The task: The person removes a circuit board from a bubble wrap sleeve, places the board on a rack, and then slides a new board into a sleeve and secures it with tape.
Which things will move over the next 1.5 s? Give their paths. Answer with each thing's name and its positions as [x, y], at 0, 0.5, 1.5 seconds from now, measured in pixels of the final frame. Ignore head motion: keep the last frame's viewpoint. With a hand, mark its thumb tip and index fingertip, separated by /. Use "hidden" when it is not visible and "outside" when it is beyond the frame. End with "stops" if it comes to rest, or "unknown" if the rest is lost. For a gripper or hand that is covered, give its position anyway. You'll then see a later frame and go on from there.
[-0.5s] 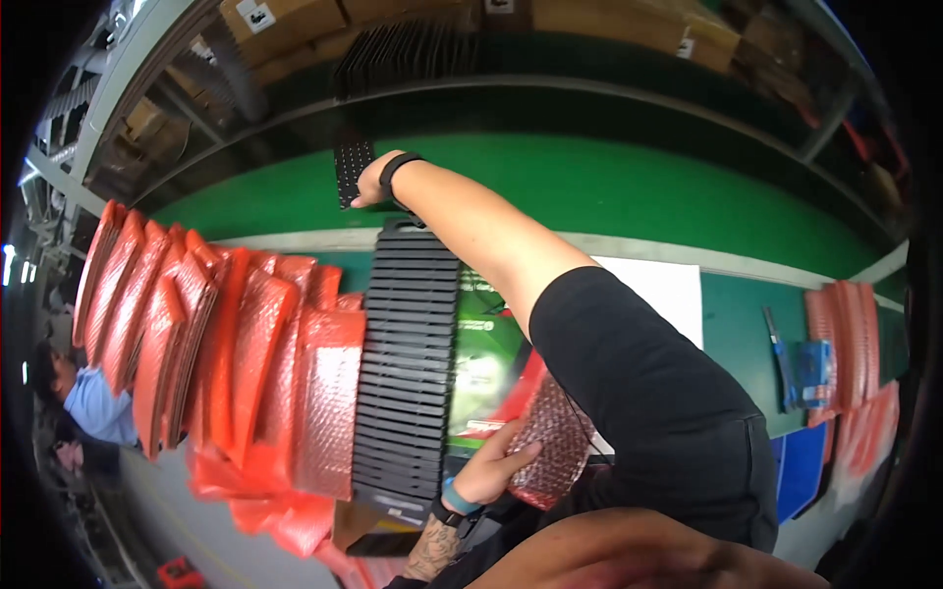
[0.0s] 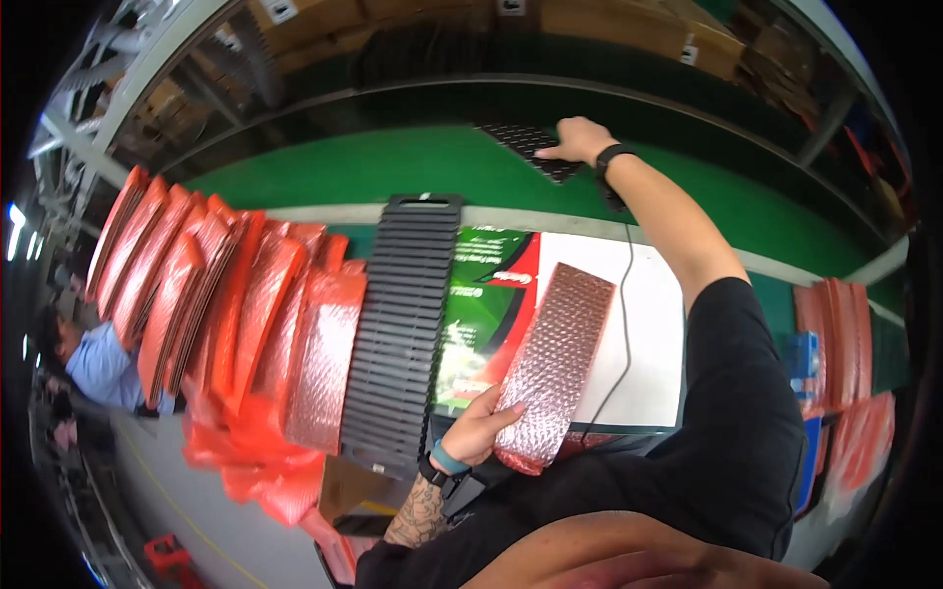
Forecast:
black keyboard: [530, 147] [573, 151] [595, 339]
red bubble wrap sleeve: [557, 367] [566, 367] [559, 346]
left hand: [523, 407]/[532, 382] [540, 400]/[550, 380] [568, 374]/[594, 355]
right hand: [543, 160]/[567, 148] [597, 149]/[598, 132] [618, 409]/[640, 367]

